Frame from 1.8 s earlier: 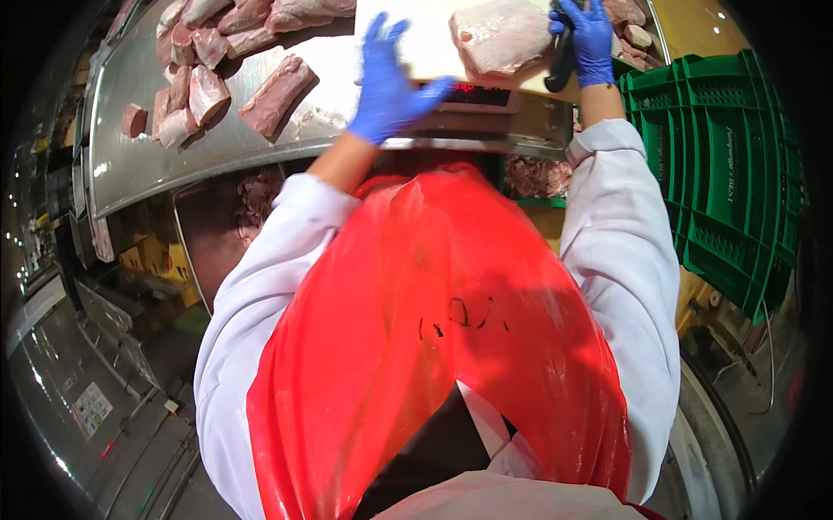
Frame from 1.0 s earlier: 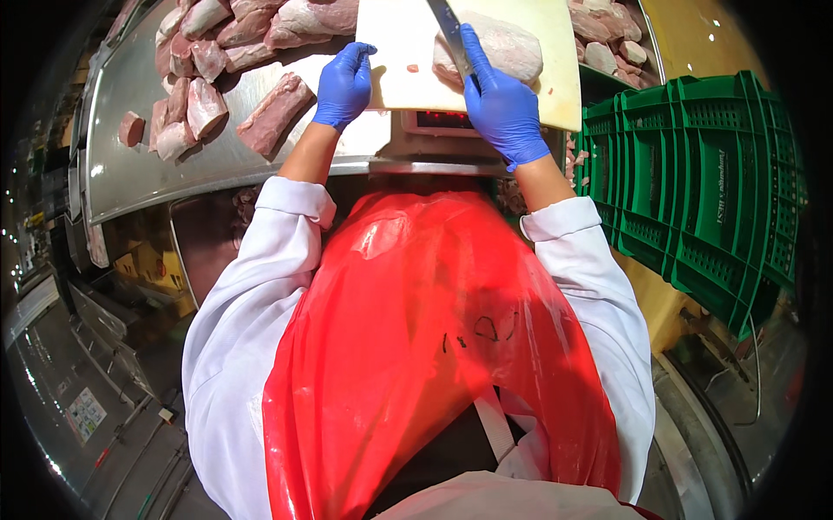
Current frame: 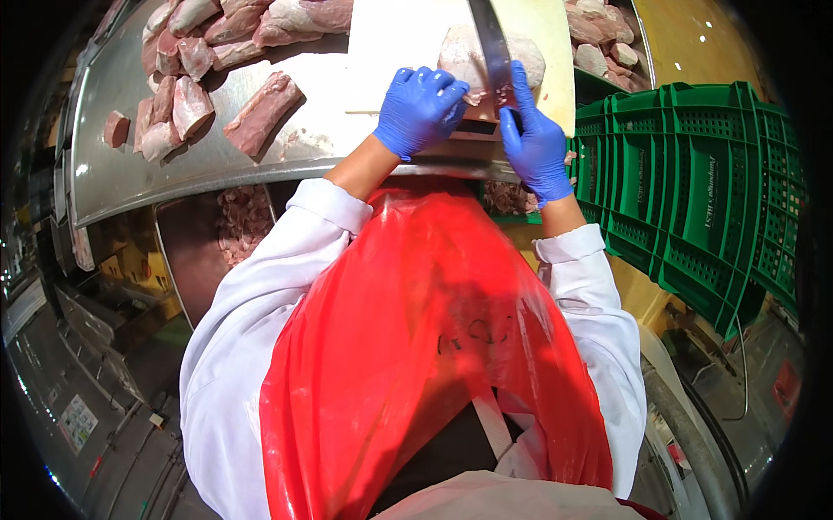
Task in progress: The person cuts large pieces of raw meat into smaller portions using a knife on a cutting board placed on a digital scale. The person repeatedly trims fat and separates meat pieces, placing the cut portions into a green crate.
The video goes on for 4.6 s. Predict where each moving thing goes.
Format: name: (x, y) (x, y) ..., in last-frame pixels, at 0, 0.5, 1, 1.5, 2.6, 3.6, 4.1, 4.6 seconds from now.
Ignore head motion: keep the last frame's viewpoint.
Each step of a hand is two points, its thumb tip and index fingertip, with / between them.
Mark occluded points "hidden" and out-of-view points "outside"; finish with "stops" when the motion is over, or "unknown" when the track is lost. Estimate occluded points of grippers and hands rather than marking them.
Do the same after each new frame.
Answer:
black-handled knife: (496, 62) (487, 53) (469, 85) (495, 132) (502, 120) (470, 166) (470, 120) (478, 88)
small fatty meat trimming: hidden hidden (448, 85) (408, 61) (445, 59) (431, 63) hidden hidden
left hand: (458, 99)/(459, 92) (443, 81)/(451, 74) (438, 85)/(438, 78) (384, 52)/(379, 46) (446, 61)/(436, 58) (422, 66)/(421, 56) (317, 50)/(312, 43) (197, 184)/(171, 187)
right hand: (504, 108)/(514, 64) (498, 98)/(501, 51) (511, 145)/(490, 98) (539, 211)/(520, 157) (486, 180)/(513, 135) (487, 245)/(491, 187) (499, 184)/(494, 131) (547, 153)/(508, 104)

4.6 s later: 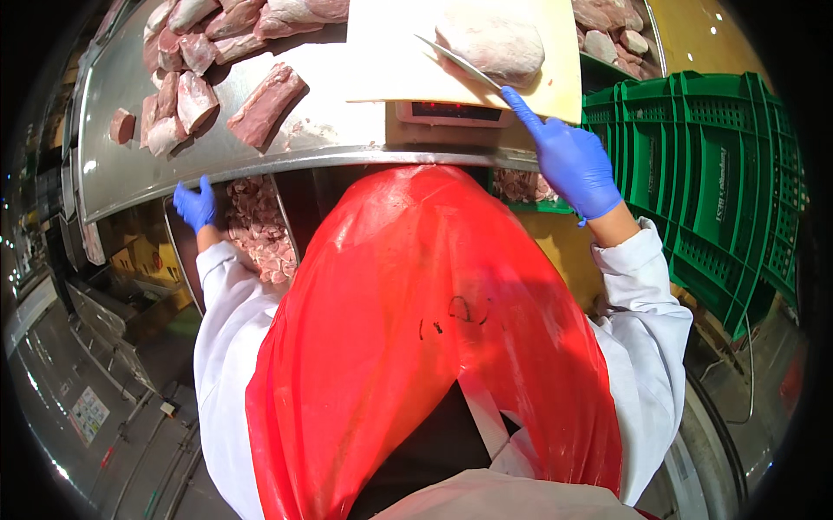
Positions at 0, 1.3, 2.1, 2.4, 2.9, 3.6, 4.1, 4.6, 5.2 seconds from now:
black-handled knife: (479, 74) (642, 173) (616, 160) (607, 162) (535, 53) (612, 211) (588, 172) (556, 91) (389, 31)
long pink meat loin: (265, 105) (265, 105) (467, 40) (329, 4) (250, 39) hidden hidden hidden hidden
pink meat piece with fat layer: (197, 101) (197, 101) (197, 101) (197, 101) (197, 101) (197, 101) (197, 101) (197, 101) (206, 85)
left hand: (205, 177)/(178, 180) (371, 76)/(365, 57) (463, 57)/(483, 8) outside (191, 65)/(218, 30) unknown
right hand: (551, 140)/(509, 90) (625, 199)/(654, 177) (602, 187)/(628, 161) (596, 189)/(624, 161) (525, 99)/(555, 57) (584, 241)/(623, 223) (567, 211)/(602, 180) (528, 154)/(574, 107) (375, 96)/(412, 42)

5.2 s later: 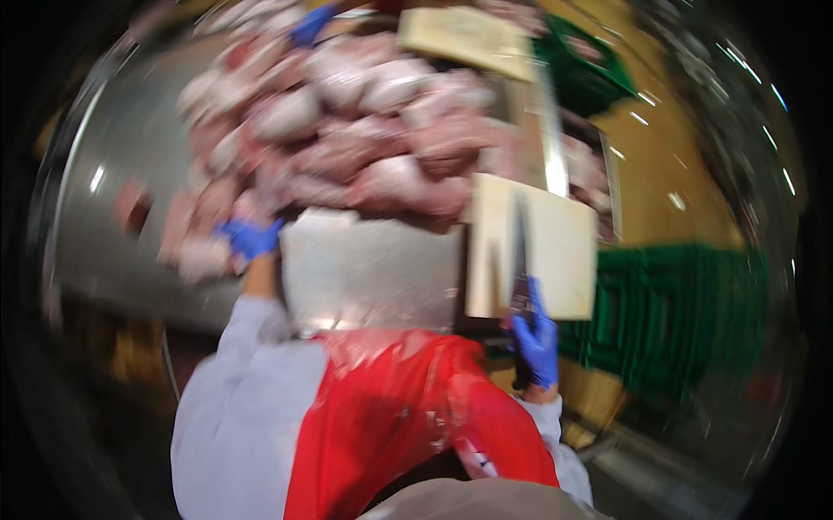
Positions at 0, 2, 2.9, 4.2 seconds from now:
black-handled knife: (521, 266) (590, 275) (493, 254) (539, 330)
pink meat piece with fat layer: (254, 218) (527, 251) (540, 259) (533, 262)
left hand: (284, 221)/(246, 203) (497, 254)/(474, 247) (491, 273)/(487, 273) (511, 259)/(498, 255)
right hand: (515, 316)/(534, 278) (574, 295)/(590, 270) (525, 283)/(511, 264) (520, 366)/(545, 339)

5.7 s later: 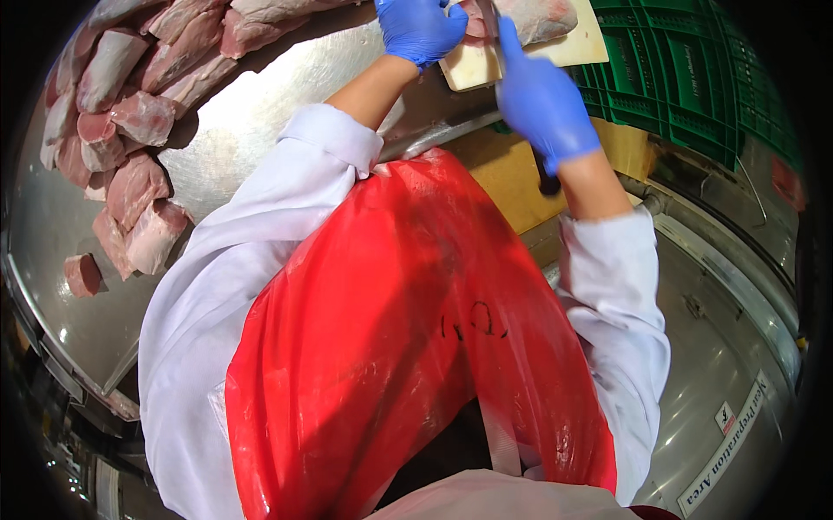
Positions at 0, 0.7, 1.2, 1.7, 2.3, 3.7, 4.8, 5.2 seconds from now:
black-handled knife: (493, 39) (491, 30) (615, 109) (581, 42) (577, 25) (561, 75) (557, 70) (574, 25)
long strip of meat trimming: (471, 21) (457, 22) (234, 158) hidden hidden hidden hidden hidden
ragged strip of meat trimming: hidden hidden hidden hidden hidden (459, 16) (505, 33) (505, 23)
left hand: (454, 5)/(440, 11) outside (210, 205)/(193, 188) (289, 108)/(264, 97) (505, 42)/(497, 27) (440, 16)/(431, 20) outside outside
right hand: (513, 71)/(506, 16) (490, 25)/outside (623, 149)/(632, 112) (567, 53)/(566, 35) outside (598, 132)/(586, 94) (583, 121)/(581, 88) (569, 44)/(586, 12)

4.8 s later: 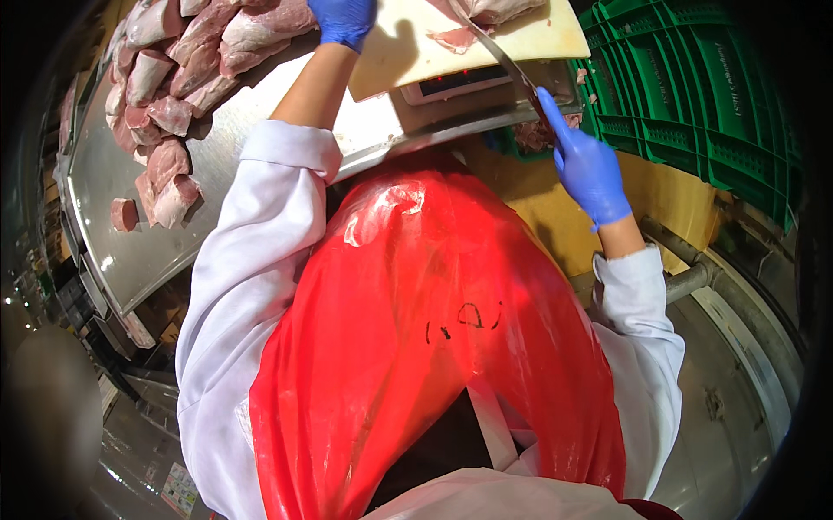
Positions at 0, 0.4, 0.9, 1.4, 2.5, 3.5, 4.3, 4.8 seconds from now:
black-handled knife: (514, 71) (501, 6) (496, 61) (499, 38) (462, 12) (655, 125) (650, 129) (602, 13)
pink meat piece with fat layer: (497, 9) (497, 9) (497, 9) (497, 9) (497, 9) (497, 9) outside outside
ragged strip of meat trimming: (450, 36) (451, 25) outside outside (460, 29) hidden hidden hidden
left hand: outside outside outside outside (455, 38)/(446, 38) outside (507, 5)/outside outside
right hand: (561, 139)/(541, 91) (505, 33)/outside (513, 119)/(516, 54) outside (532, 67)/(492, 19) (641, 159)/(669, 129) (636, 162)/(664, 135) (595, 34)/(597, 11)

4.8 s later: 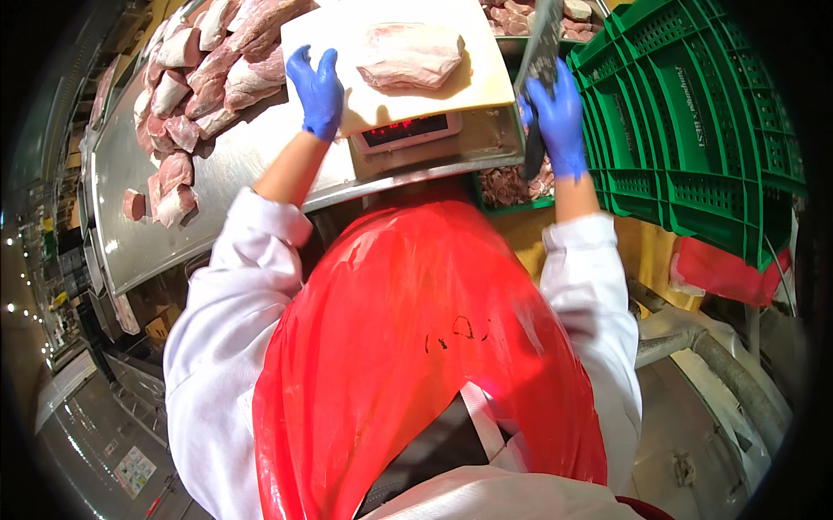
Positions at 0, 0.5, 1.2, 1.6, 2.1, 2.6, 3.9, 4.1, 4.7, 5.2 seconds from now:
black-handled knife: (540, 58) (475, 2) (490, 25) (387, 65) (431, 134) (389, 65) (447, 113) (440, 110) (429, 116) (407, 55)
thin pink meat slice: hidden hidden hidden hidden hidden hidden (389, 112) (384, 105) (341, 111) (248, 107)
left hand: (339, 50)/(315, 40) (314, 65)/(330, 53) (298, 80)/(322, 59) (265, 122)/(278, 94) (313, 119)/(311, 111) (370, 99)/(362, 106) (334, 119)/(322, 119) (386, 121)/(374, 119) (329, 121)/(322, 123) (230, 98)/(232, 83)
right hand: (528, 81)/(538, 58) (467, 10)/(465, 2) (471, 50)/(491, 29) (414, 113)/(408, 63) (503, 190)/(467, 153) (429, 115)/(412, 68) (539, 150)/(478, 121) (530, 148)/(470, 118) (498, 161)/(448, 121) (421, 113)/(422, 60)

